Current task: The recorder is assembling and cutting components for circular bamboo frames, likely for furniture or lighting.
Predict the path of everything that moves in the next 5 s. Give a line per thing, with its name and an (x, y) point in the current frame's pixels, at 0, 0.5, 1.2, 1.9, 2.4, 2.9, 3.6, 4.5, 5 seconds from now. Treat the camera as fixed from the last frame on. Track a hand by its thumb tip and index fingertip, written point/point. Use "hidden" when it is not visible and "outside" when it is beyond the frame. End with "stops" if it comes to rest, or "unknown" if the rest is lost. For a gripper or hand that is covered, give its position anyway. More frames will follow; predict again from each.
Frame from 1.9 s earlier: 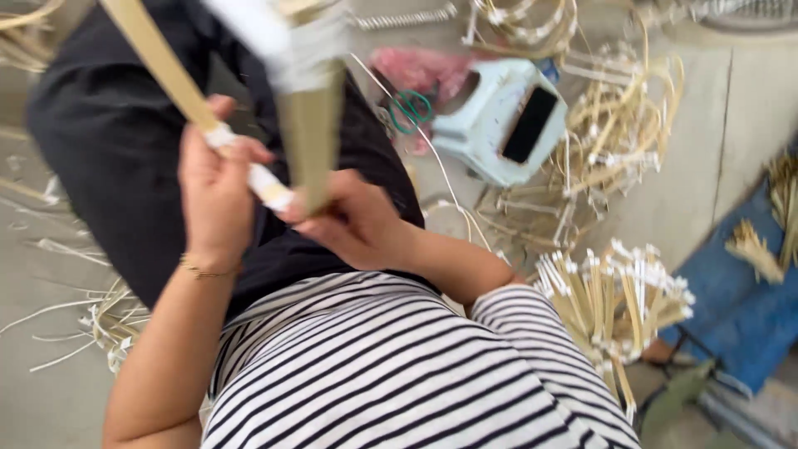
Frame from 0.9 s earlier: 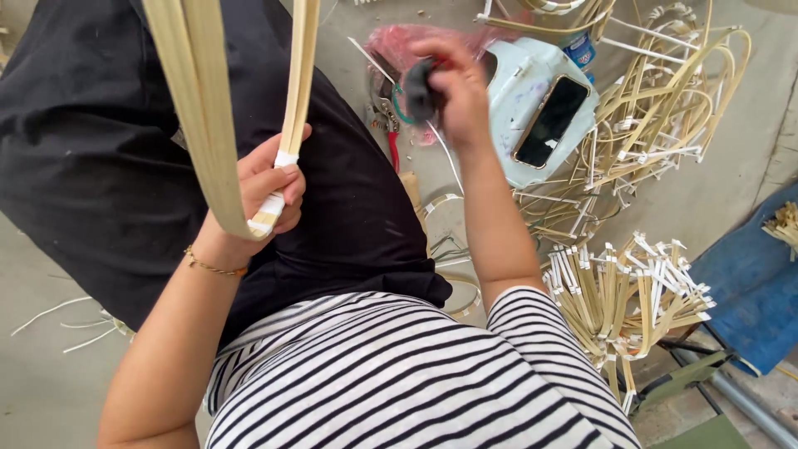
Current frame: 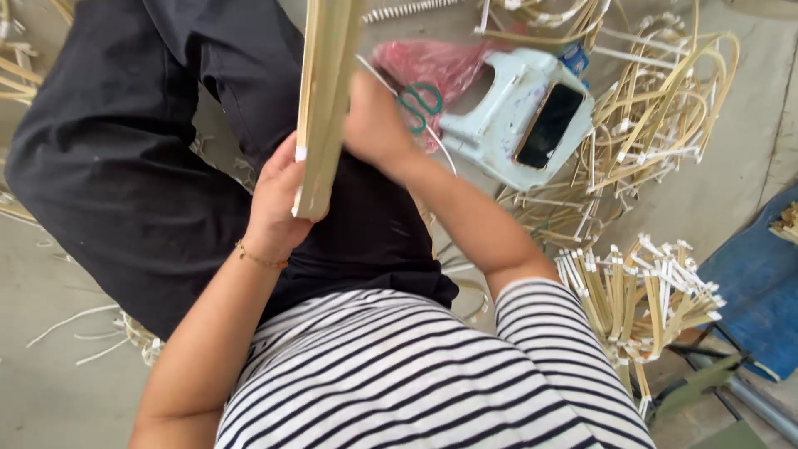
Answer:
U-shaped bamboo frame with white crossbar: (322, 100) (310, 82) (315, 71) (314, 70) (306, 43) (276, 48) (347, 115) (304, 96) (301, 87)
dark gray cloth wad: hidden hidden outside (341, 127) (341, 80) (416, 88) (320, 149) (322, 119) (333, 54)
left hand: (313, 157)/(319, 140) (326, 160)/(336, 131) (326, 159)/(335, 126) (313, 140)/(323, 129) (325, 143)/(338, 116) (196, 109)/(191, 87) (294, 188)/(313, 154) (295, 180)/(300, 180) (297, 193)/(298, 191)

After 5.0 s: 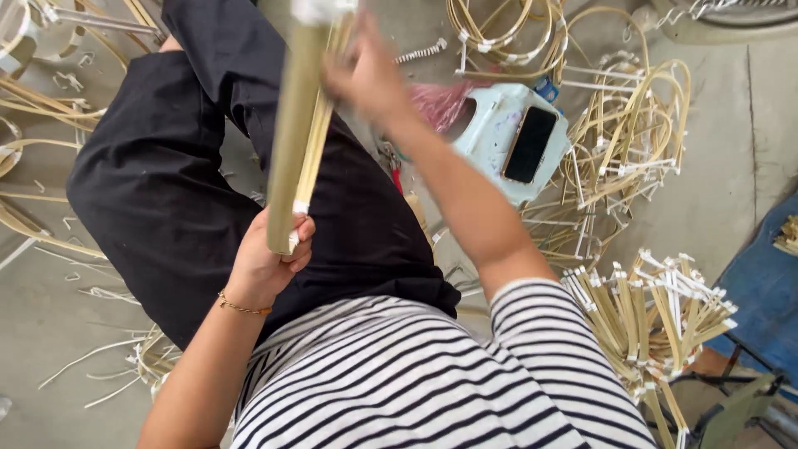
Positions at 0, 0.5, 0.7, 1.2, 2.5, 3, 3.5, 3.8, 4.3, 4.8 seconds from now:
U-shaped bamboo frame with white crossbar: (305, 118) (305, 115) (292, 122) (319, 176) (327, 168) (234, 153) (291, 200) (298, 194) (243, 183) (271, 206)
dark gray cloth wad: (334, 92) (343, 44) (321, 122) (322, 90) (320, 114) (403, 113) stops
left hand: (300, 212)/(301, 210) (303, 217)/(311, 201) (304, 218)/(314, 189) (303, 172)/(322, 161) (321, 162)/(332, 142) (135, 147)/(126, 105) (264, 219)/(241, 180) (259, 205)/(248, 186) (301, 298)/(264, 290) (181, 196)/(122, 163)
right hand: (305, 84)/(333, 51) (315, 40)/(347, 13) (296, 108)/(312, 59) (303, 104)/(320, 96) (323, 127)/(331, 99) (365, 88)/(348, 60) (324, 202)/(314, 153) (333, 188)/(329, 156) (400, 74)/(349, 74) (391, 132)/(356, 138)

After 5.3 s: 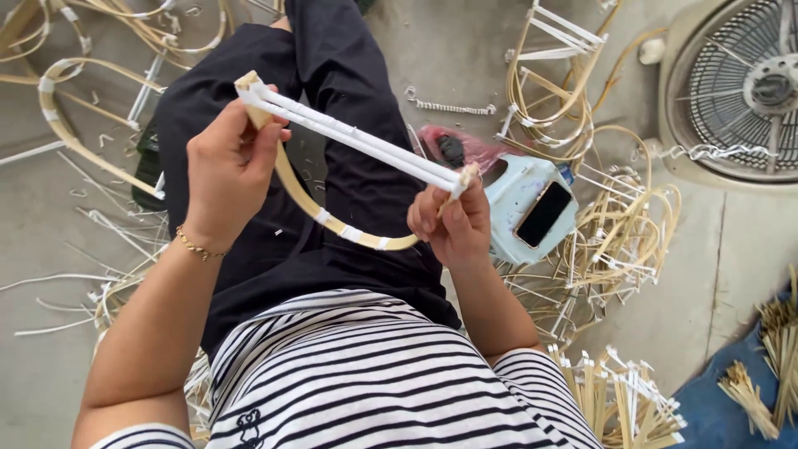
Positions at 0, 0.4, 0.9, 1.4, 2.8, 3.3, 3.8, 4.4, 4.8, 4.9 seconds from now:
U-shaped bamboo frame with white crossbar: (353, 175) (324, 170) (288, 215) (276, 225) (196, 254) (258, 296) (267, 340) (277, 342) (286, 347) (284, 341)
red-handled pruning shears: hidden hidden hidden hidden (416, 186) (439, 180) (422, 205) (393, 232) (385, 235) (381, 235)
left hand: (275, 122)/(276, 93) (248, 95)/(256, 102) (345, 220)/(372, 203) (363, 266)/(367, 247) (213, 132)/(225, 115) (305, 182)/(325, 157) (317, 206)/(338, 189) (322, 210)/(341, 196) (333, 218)/(345, 208) (334, 219)/(345, 209)
right hand: (460, 205)/(445, 191) (458, 196)/(431, 165) (376, 208)/(385, 229) (385, 269)/(399, 294) (421, 214)/(429, 209) (449, 206)/(458, 191) (421, 266)/(413, 234) (410, 282)/(396, 213) (402, 283)/(384, 216) (391, 280)/(380, 215)

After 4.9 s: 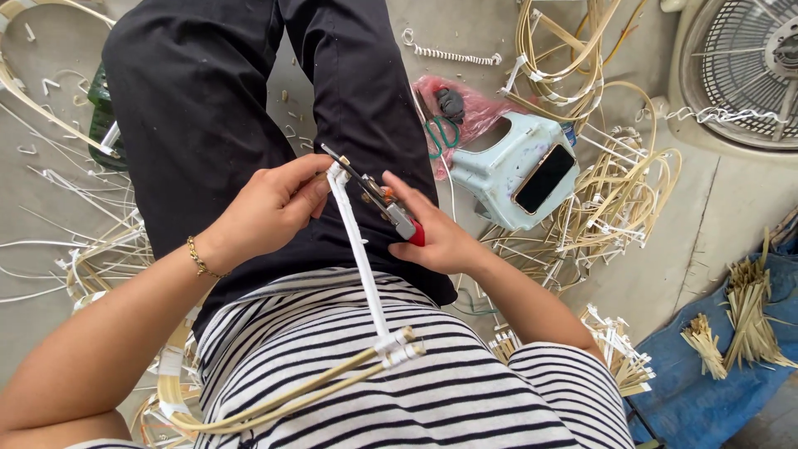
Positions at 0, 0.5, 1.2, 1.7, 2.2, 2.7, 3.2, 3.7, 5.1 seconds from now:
U-shaped bamboo frame with white crossbar: (284, 318) (279, 332) (263, 235) (235, 273) (256, 304) (252, 276) (295, 112) (369, 76) hidden
red-handled pruning shears: (384, 202) (388, 168) (343, 102) (404, 155) (387, 185) (395, 139) (437, 127) hidden (454, 119)
left hand: (333, 185)/(345, 174) (331, 194)/(347, 173) (305, 148)/(316, 107) (307, 141)/(321, 170) (323, 161)/(316, 204) (322, 150)/(318, 191) outside/(195, 25) (223, 37)/(223, 7) unknown
right hand: (395, 250)/(382, 181) (386, 199)/(387, 178) (322, 161)/(317, 117) (412, 220)/(399, 152) (409, 235)/(378, 163) (395, 177)/(397, 159) (427, 149)/(450, 134) (401, 132)/(396, 123) (467, 88)/(463, 76)

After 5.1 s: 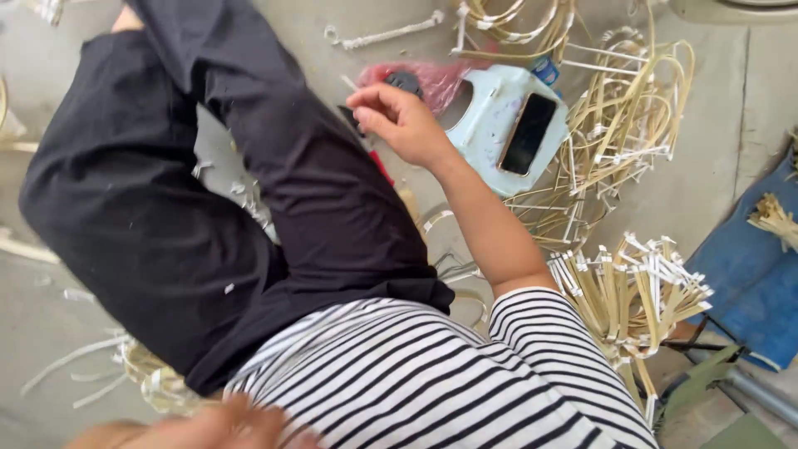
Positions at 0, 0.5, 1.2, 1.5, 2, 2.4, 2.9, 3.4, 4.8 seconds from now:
second U-shaped bamboo frame with white crossbar: (505, 19) outside (293, 134) (234, 245) (306, 271) (380, 254) (332, 151) (292, 105) (340, 97)
dark gray cloth wad: (403, 85) (403, 85) (403, 85) (403, 85) (403, 85) (403, 85) (401, 83) (398, 81) (348, 95)
right hand: (360, 114)/(353, 103) (409, 30)/(418, 8) (474, 136)/(428, 137) (376, 289)/(351, 245) (371, 181)/(361, 157) (366, 176)/(351, 156) (354, 163)/(338, 159) (408, 81)/(413, 69) (331, 93)/(337, 59)

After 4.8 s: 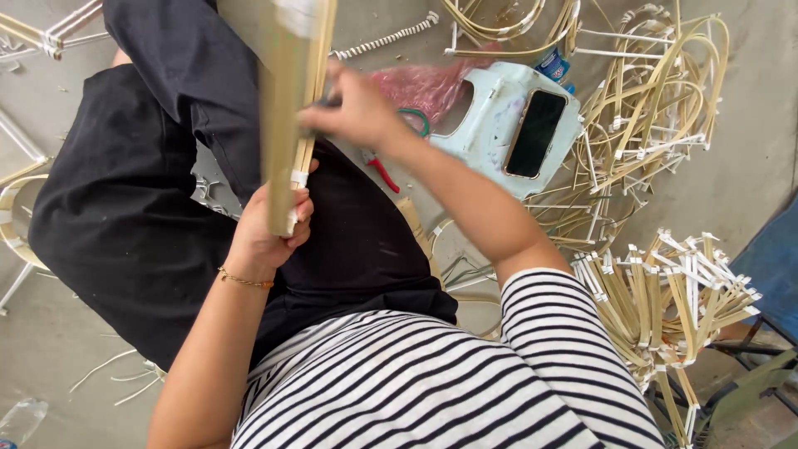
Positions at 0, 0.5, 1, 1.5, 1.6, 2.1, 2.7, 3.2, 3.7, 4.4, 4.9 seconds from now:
second U-shaped bamboo frame with white crossbar: (293, 106) (322, 106) (327, 114) (355, 118) (353, 135) (317, 139) (301, 131) (255, 133) (245, 191) (240, 163) (179, 278)
dark gray cloth wad: (328, 95) (314, 19) (323, 14) (303, 51) (299, 59) (280, 96) (268, 171) (313, 131) (400, 92) stops
left hand: (302, 189)/(316, 165) (303, 183)/(314, 172) (280, 176)/(289, 154) (221, 183)/(235, 156) (255, 210)/(278, 185) (287, 225)/(292, 179) (283, 230)/(294, 193) (268, 205)/(279, 164) (243, 191)/(265, 170) (211, 342)/(177, 369) (139, 274)/(110, 235)
right hand: (304, 96)/(310, 58) (305, 28)/(317, 21) (324, 48)/(334, 30) (293, 144)/(290, 153) (291, 145)/(292, 151) (256, 97)/(305, 38) (264, 44)/(294, 51) (302, 131)/(307, 98) (305, 127)/(299, 117) (303, 165)/(317, 195) (232, 238)/(210, 201)

